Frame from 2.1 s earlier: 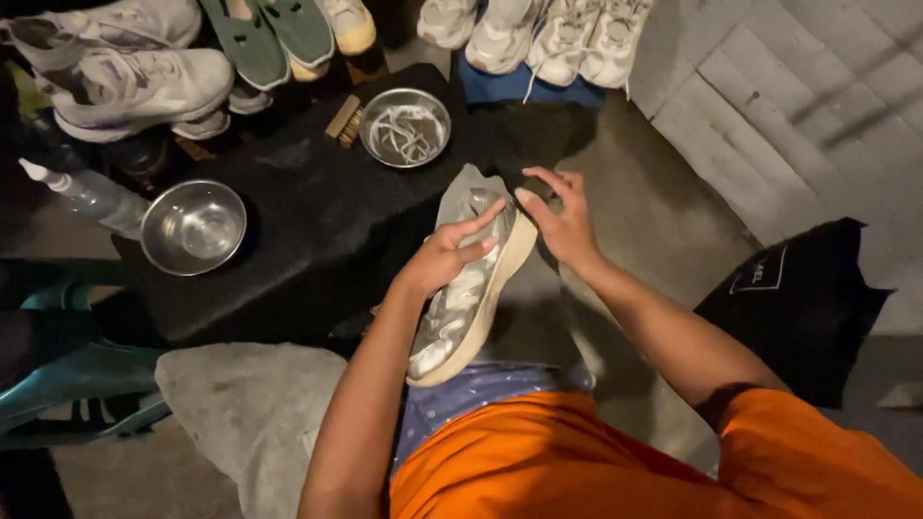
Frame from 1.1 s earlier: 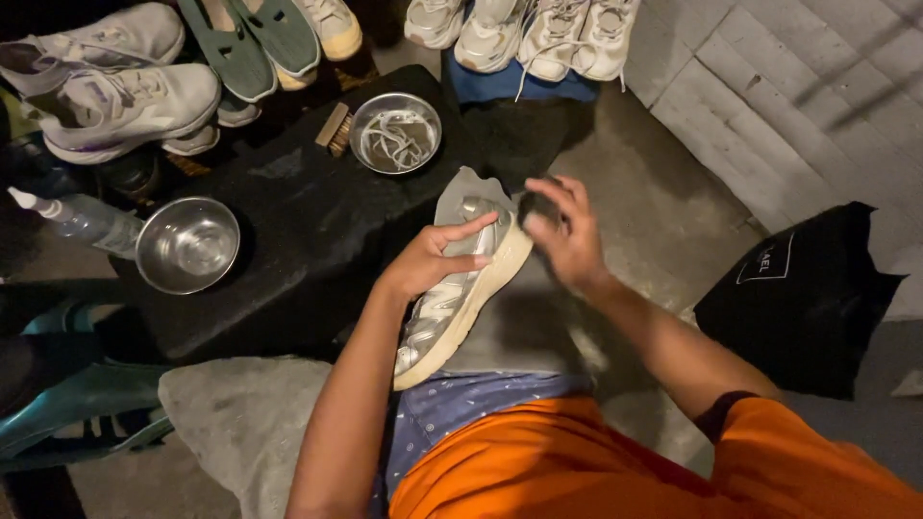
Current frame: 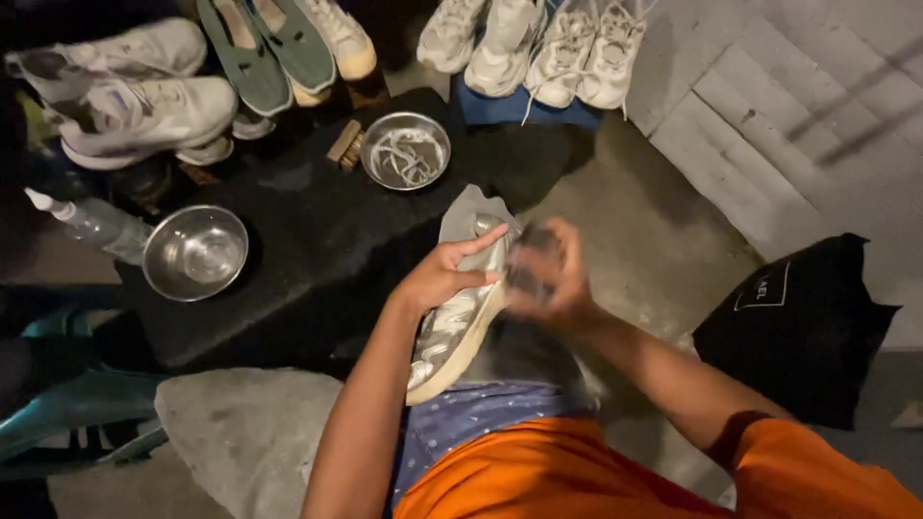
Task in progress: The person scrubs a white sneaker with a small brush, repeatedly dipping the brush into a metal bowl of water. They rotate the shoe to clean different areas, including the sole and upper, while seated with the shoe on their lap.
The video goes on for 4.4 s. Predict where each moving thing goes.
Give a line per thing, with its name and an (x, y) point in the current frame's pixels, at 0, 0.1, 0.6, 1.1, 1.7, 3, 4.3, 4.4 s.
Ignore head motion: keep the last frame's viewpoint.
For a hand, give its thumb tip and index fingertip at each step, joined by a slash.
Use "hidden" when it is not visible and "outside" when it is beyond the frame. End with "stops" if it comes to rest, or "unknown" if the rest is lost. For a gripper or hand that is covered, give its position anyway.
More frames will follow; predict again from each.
small wooden brush with black bristles: (534, 262) (538, 227) (542, 229) (536, 229) (538, 260) (557, 217) (487, 323) (504, 285)
left hand: (498, 278)/(503, 228) (495, 281)/(502, 231) (501, 284)/(508, 233) (498, 279)/(503, 230) (500, 283)/(504, 233) (493, 292)/(497, 240) (481, 265)/(481, 221) (480, 266)/(480, 224)
right hand: (505, 303)/(516, 250) (521, 223)/(529, 201) (529, 235)/(537, 206) (511, 248)/(525, 213) (511, 305)/(514, 253) (578, 195)/(557, 192) (463, 369)/(475, 283) (476, 328)/(494, 249)

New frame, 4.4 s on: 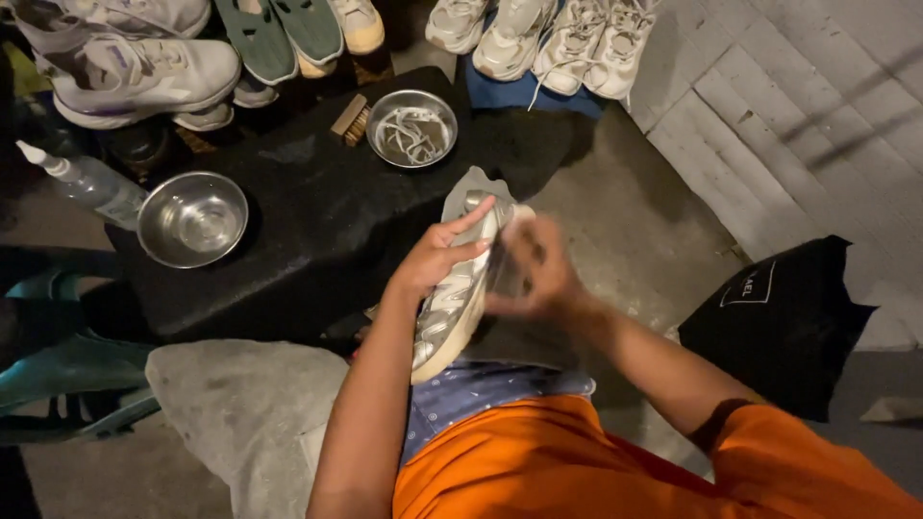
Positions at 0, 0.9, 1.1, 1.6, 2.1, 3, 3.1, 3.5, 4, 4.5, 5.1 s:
white and silver sneaker with cream sole: (461, 285) (464, 282) (463, 285) (463, 283) (460, 283) (470, 291) (463, 297) (468, 294) (478, 295) (471, 259) (479, 271)
small wooden brush with black bristles: (511, 264) (531, 242) (543, 219) (532, 234) (530, 189) (544, 209) (532, 245) (539, 239) (551, 202) (569, 209) (576, 232)
left hand: (487, 243)/(489, 202) (487, 236)/(487, 196) (483, 237)/(482, 199) (485, 237)/(484, 198) (478, 238)/(477, 197) (494, 251)/(496, 209) (495, 256)/(497, 214) (500, 257)/(505, 213) (505, 265)/(515, 219) (499, 248)/(521, 207) (524, 254)/(541, 209)
right hand: (480, 306)/(503, 227) (497, 267)/(537, 201) (515, 237)/(556, 182) (501, 263)/(529, 200) (522, 179)/(525, 157) (524, 233)/(532, 180) (508, 293)/(510, 231) (511, 281)/(520, 221) (534, 206)/(548, 175) (591, 198)/(575, 180) (610, 214)/(572, 204)

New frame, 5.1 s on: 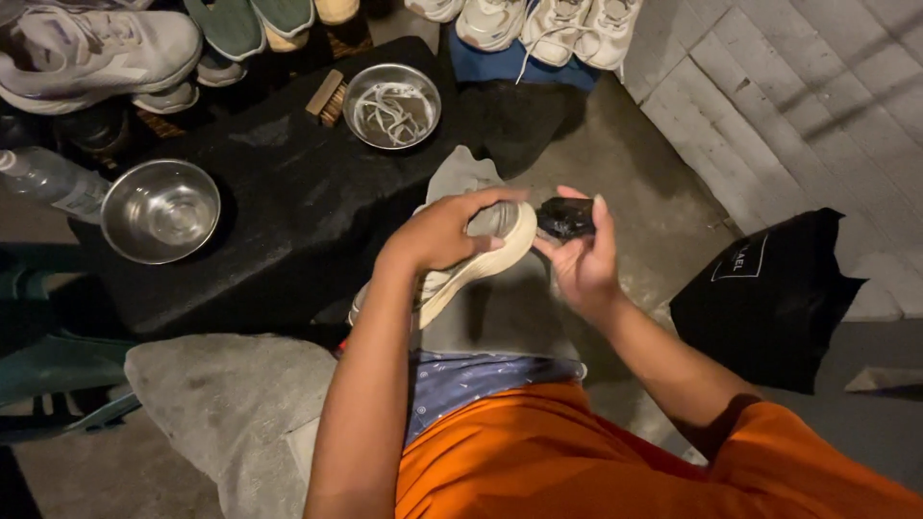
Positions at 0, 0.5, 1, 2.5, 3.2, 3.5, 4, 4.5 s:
small wooden brush with black bristles: (565, 218) (529, 233) (512, 236) (528, 216) (523, 239) (537, 204) stops
left hand: (510, 244)/(528, 195) (504, 221)/(516, 196) (494, 209)/(505, 185) (490, 209)/(495, 169) stops
right hand: (601, 199)/(561, 188) (494, 272)/(509, 215) (482, 276)/(493, 225) (494, 240)/(544, 172) (490, 282)/(501, 224) (506, 219)/(524, 173) (506, 227)/(522, 186) (513, 222)/(542, 178)

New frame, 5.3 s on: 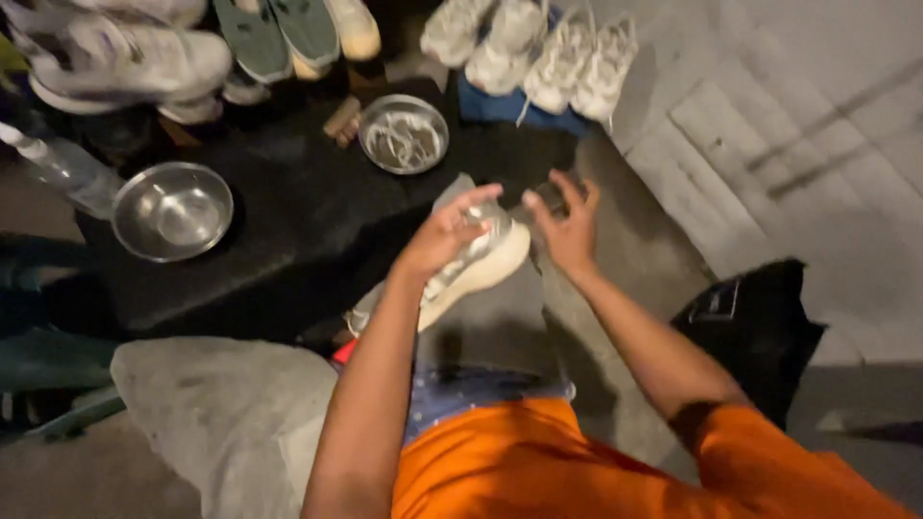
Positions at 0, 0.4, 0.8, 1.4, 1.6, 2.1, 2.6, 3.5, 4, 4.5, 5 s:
white and silver sneaker with cream sole: (456, 271) (455, 266) (449, 268) (448, 259) (445, 248) (459, 248) (456, 249) (463, 260) stops
small wooden brush with black bristles: (551, 202) (555, 213) (525, 238) (518, 229) (526, 211) (547, 199) (544, 201) (552, 201) (508, 257) (526, 217) (545, 208)
left hand: (492, 225)/(498, 186) (487, 226)/(492, 188) (487, 222)/(494, 187) (487, 208)/(457, 165) (474, 226)/(454, 178) (473, 214)/(486, 188) (472, 213)/(481, 188) (481, 225)/(493, 192) (481, 224)/(491, 194) (480, 219)/(488, 191) (479, 223)/(484, 197)
right hand: (528, 202)/(552, 174) (596, 197)/(557, 188) (489, 270)/(510, 221) (480, 253)/(502, 210) (487, 231)/(512, 188) (513, 220)/(541, 180) (510, 219)/(533, 182) (514, 202)/(542, 162) (474, 290)/(488, 241) (493, 230)/(514, 190) (513, 225)/(536, 186)

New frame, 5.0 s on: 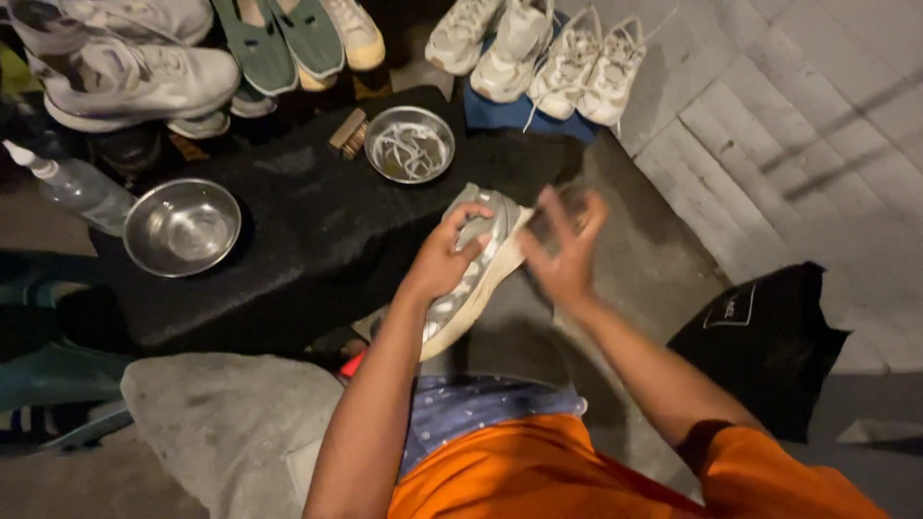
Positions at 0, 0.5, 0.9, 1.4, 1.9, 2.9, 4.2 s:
white and silver sneaker with cream sole: (467, 271) (475, 276) (457, 273) (465, 289) (447, 275) (459, 279) (473, 277)
small wooden brush with black bristles: (554, 219) (562, 213) (517, 197) (358, 195) (359, 198) (368, 195) (368, 195)
small gray cleaning cloth: (508, 332) (508, 332) (508, 332) (508, 332) (508, 332) (510, 312) (498, 262)
left hand: (487, 236)/(491, 210) (489, 241)/(492, 217) (477, 236)/(469, 195) (487, 250)/(480, 236) (468, 247)/(386, 202) (477, 262)/(459, 193) (468, 224)/(449, 191)
right hand: (521, 236)/(544, 197) (549, 216)/(570, 185) (489, 220)/(528, 150) (382, 224)/(312, 172) (382, 226)/(320, 185) (549, 275)/(549, 243) (492, 276)/(504, 243)

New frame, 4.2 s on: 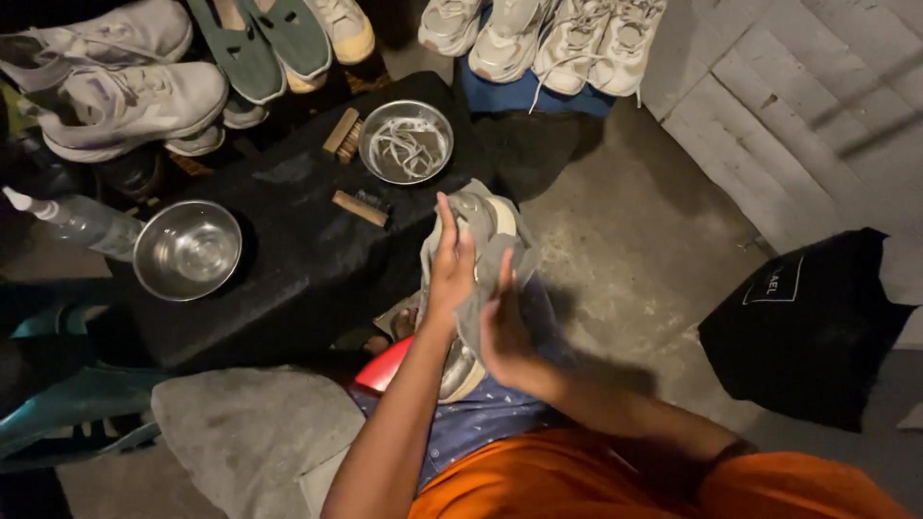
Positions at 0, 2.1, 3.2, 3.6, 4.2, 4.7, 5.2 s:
white and silver sneaker with cream sole: (475, 288) (442, 286) (452, 290) (450, 277) (457, 266) (468, 254) (468, 249)
small gray cleaning cloth: (493, 283) (502, 248) (464, 332) stops
left hand: (465, 232)/(443, 197) (564, 268)/(503, 204) (409, 346)/(416, 244) (420, 213)/(421, 185) (504, 192)/(483, 173) (475, 233)/(461, 170) (468, 231)/(451, 170)
right hand: (495, 286)/(508, 246) (594, 287)/(557, 270) (644, 302)/(649, 303) (520, 401)/(505, 332) (553, 207)/(582, 166) (575, 185)/(598, 169) (478, 381)/(476, 296)

